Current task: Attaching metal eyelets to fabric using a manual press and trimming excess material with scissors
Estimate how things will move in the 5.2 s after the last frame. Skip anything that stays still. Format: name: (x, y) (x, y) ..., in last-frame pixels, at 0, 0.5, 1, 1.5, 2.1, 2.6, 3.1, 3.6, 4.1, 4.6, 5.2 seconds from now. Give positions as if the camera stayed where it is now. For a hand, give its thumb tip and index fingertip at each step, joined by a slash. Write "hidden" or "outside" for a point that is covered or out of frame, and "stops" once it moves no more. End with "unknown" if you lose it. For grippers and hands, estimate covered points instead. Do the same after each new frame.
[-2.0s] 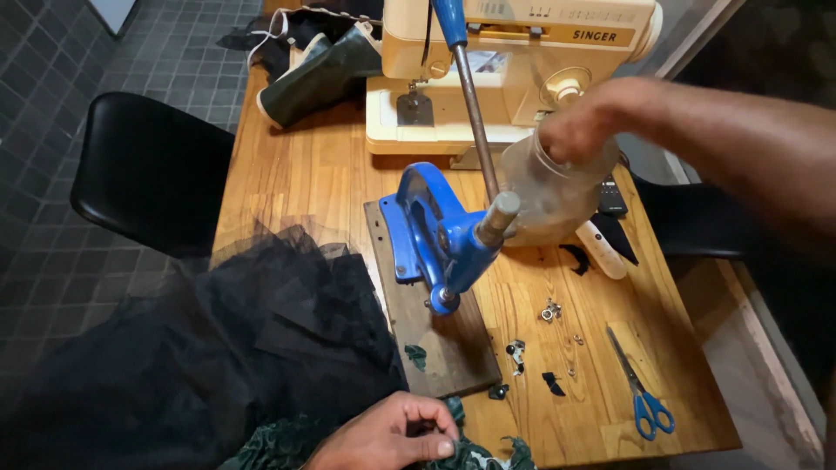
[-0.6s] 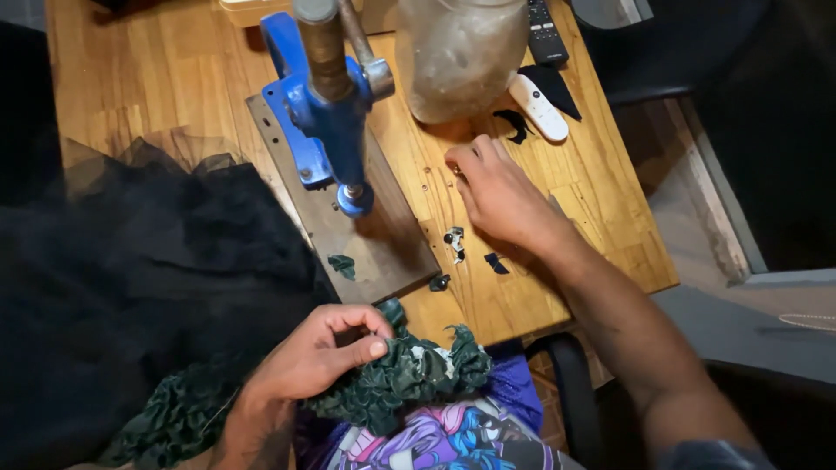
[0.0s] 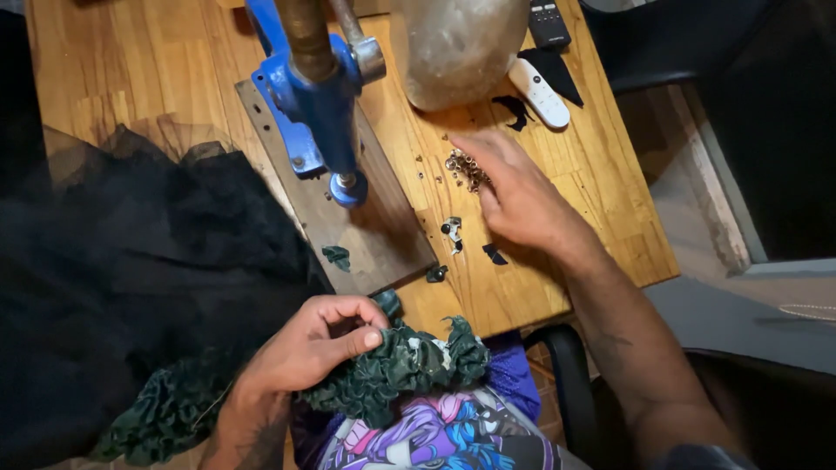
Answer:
green ruffled fabric with tan and white underside: (398, 368) (389, 366) (374, 373) (363, 375) (364, 378) (361, 378) (359, 377) (358, 378) (361, 377) (332, 405) (368, 331)
handful of metal eyelets: (465, 167) (457, 189) stops
small metal eyelet: hidden hidden (411, 178) (350, 180) (356, 232) (347, 164) (336, 175) stops
left hand: (383, 332)/(385, 338) (383, 329)/(385, 330) (380, 325)/(382, 327) (379, 325)/(379, 326) (377, 326)/(377, 327) (375, 323)/(377, 324) (376, 323)/(376, 326) (374, 323)/(375, 326) (372, 323)/(375, 326) (330, 354)/(332, 348) (346, 420)/(367, 355)
right hand: (486, 191)/(450, 134) (432, 184)/(438, 170) (409, 182)/(410, 176) (347, 185)/(345, 180) (352, 236)/(352, 229) (351, 173)/(356, 162) (334, 181)/(344, 171) (327, 186)/(345, 164) (332, 185)/(345, 169) (349, 397)/(346, 383) (373, 369)/(385, 335)

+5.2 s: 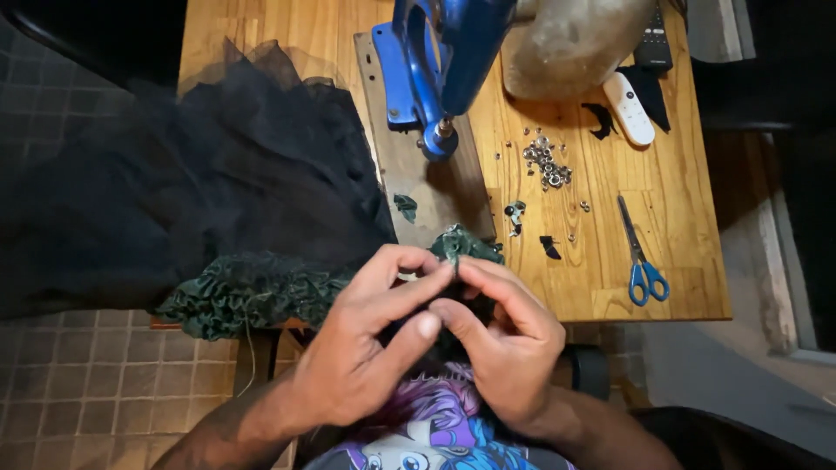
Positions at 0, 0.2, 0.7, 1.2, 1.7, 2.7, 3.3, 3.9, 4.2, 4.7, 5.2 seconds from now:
green ruffled fabric with tan and white underside: (451, 255) (458, 251) (388, 297) (406, 300) (430, 279) (396, 461) (459, 300) (400, 269) stops
black tulle garment: (216, 185) (216, 185) (252, 176) (225, 197) (328, 326) (504, 274) (501, 335) stops
left hand: (428, 313)/(451, 270) (428, 329)/(460, 256) (306, 186)/(231, 79) (224, 235)/(216, 217) (403, 423)/(397, 394) (597, 369)/(604, 364) (458, 329)/(420, 316) (325, 221)/(315, 210) (369, 223)/(391, 170) (417, 192)/(414, 196) (418, 176)/(424, 183)
right hand: (438, 298)/(457, 270) (444, 286)/(459, 268) (491, 284)/(488, 267) (501, 259)/(498, 241) (473, 256)/(470, 236) (528, 314)/(533, 282) (468, 232)/(468, 222) (460, 189)/(458, 180) (443, 203)/(440, 197) (439, 216)/(437, 202) (442, 223)/(443, 207)

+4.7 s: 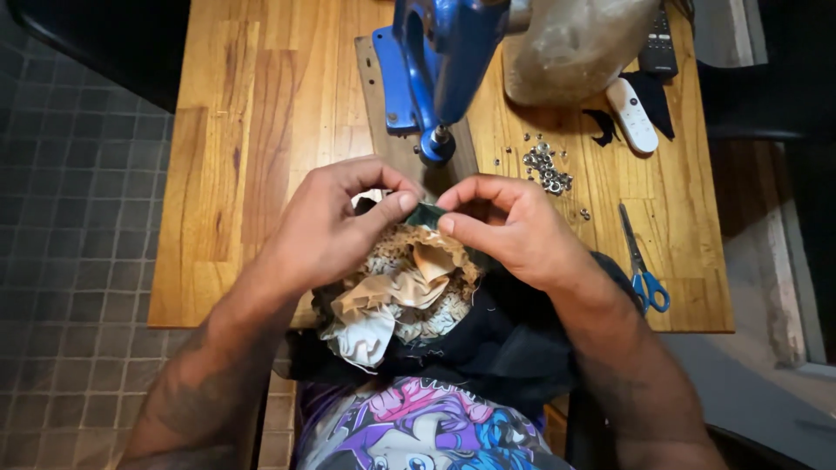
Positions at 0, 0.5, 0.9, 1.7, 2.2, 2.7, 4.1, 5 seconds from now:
green ruffled fabric with tan and white underside: (398, 285) (400, 280) (397, 276) (407, 252) (411, 257) (413, 258) (402, 247) (407, 249)
black tulle garment: (509, 342) (509, 342) (509, 342) (508, 330) (513, 322) (513, 323) (509, 320) (512, 334)
left hand: (419, 199)/(416, 202) (421, 182)/(426, 189) (421, 182)/(426, 191) (439, 149)/(437, 146) (418, 140)/(426, 123) (422, 146)/(433, 126) (435, 132)/(448, 119) (442, 146)/(450, 127)
right hand: (441, 222)/(439, 209) (444, 230)/(445, 214) (444, 220)/(448, 210) (449, 150)/(449, 146) (440, 156)/(444, 148) (444, 157)/(445, 151) (448, 134)/(452, 135) (477, 113)/(475, 103)

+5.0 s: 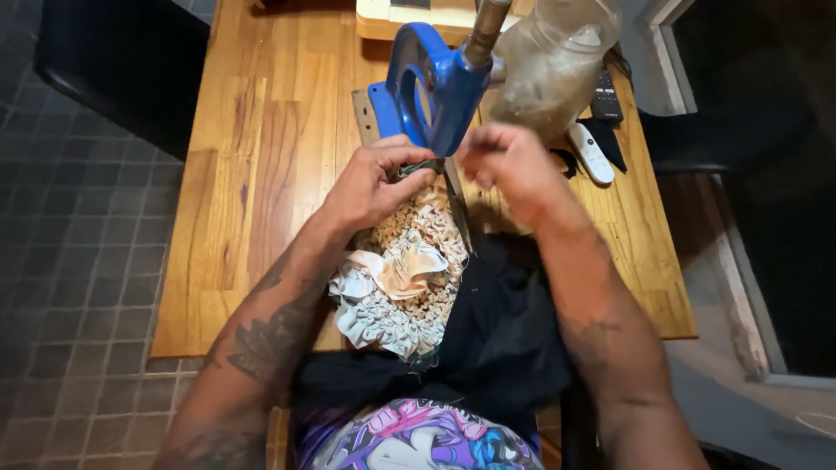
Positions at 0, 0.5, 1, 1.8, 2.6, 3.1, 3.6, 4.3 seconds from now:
green ruffled fabric with tan and white underside: (405, 268) (401, 274) (403, 276) (399, 278) (400, 268) (393, 272) (404, 269) (407, 286)
metal press lever with blue grip: hidden outside outside (638, 148) (657, 71) outside outside hidden
left hand: (434, 178)/(440, 163) (434, 179)/(442, 168) (433, 180)/(440, 166) (431, 180)/(438, 166) (431, 175)/(438, 170) (430, 177)/(437, 167) (430, 180)/(426, 168) (421, 225)/(425, 217)
right hand: (461, 152)/(460, 144) outside unknown

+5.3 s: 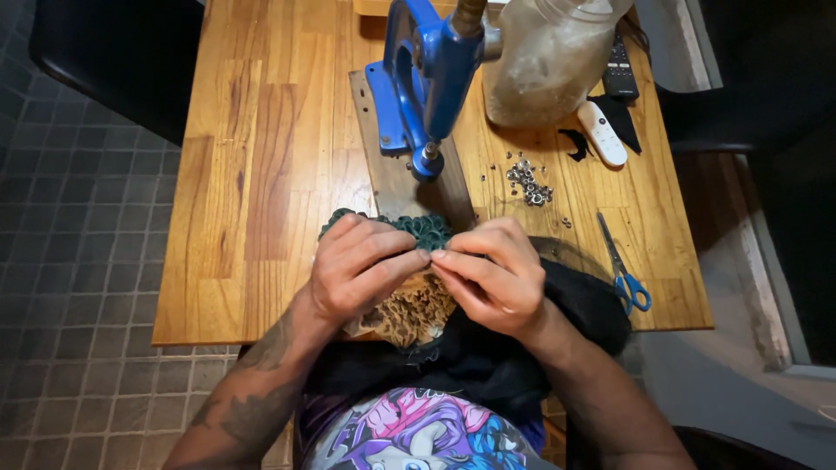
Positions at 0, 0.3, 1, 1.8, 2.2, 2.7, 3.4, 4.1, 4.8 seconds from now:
green ruffled fabric with tan and white underside: (405, 287) (400, 289) (396, 289) (415, 276) (413, 270) (404, 281) (397, 284) (394, 290) (400, 300)
left hand: (411, 267)/(425, 259) (411, 269)/(427, 261) (414, 271)/(426, 264) (413, 282)/(430, 267) (415, 281)/(432, 273) (414, 277)/(427, 268) (411, 279)/(422, 270) (408, 276)/(424, 261) (412, 253)/(416, 245)
right hand: (435, 261)/(434, 256) (434, 263)/(436, 259) (433, 264)/(435, 257) (589, 184)/(588, 174) (521, 184)/(523, 177) (515, 187)/(519, 189) (442, 269)/(448, 275) (433, 264)/(434, 260) (410, 277)/(419, 242)

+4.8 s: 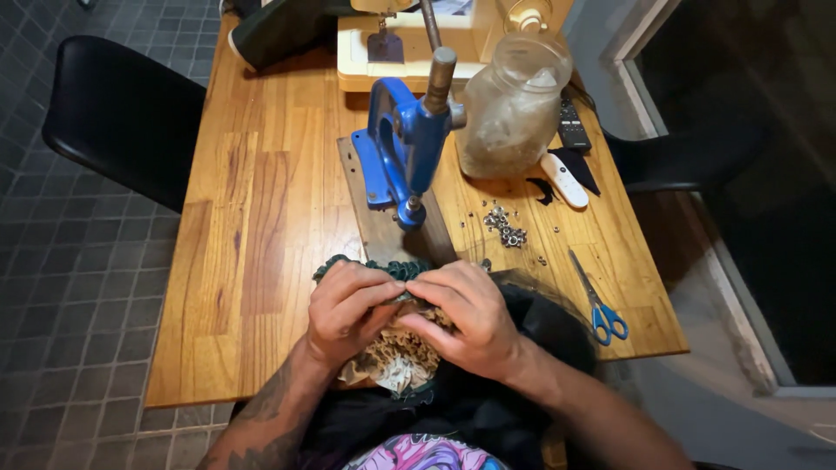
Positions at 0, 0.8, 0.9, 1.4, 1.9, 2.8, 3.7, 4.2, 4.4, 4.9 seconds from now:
left hand: (400, 295)/(403, 287) (409, 287)/(406, 274) (409, 287)/(407, 272) (422, 287)/(419, 276) (430, 284)/(424, 282) (425, 273)/(423, 272) (436, 283)/(428, 277) (425, 288)/(425, 289) (423, 289)/(425, 290) (421, 262)/(420, 258)
right hand: (400, 317)/(406, 284) (421, 283)/(420, 281) (421, 283)/(419, 283) (426, 279)/(424, 281) (430, 272)/(427, 276) (431, 264)/(429, 261) (425, 270)/(424, 264) (418, 284)/(420, 274) (415, 291)/(419, 277) (416, 266)/(417, 250)

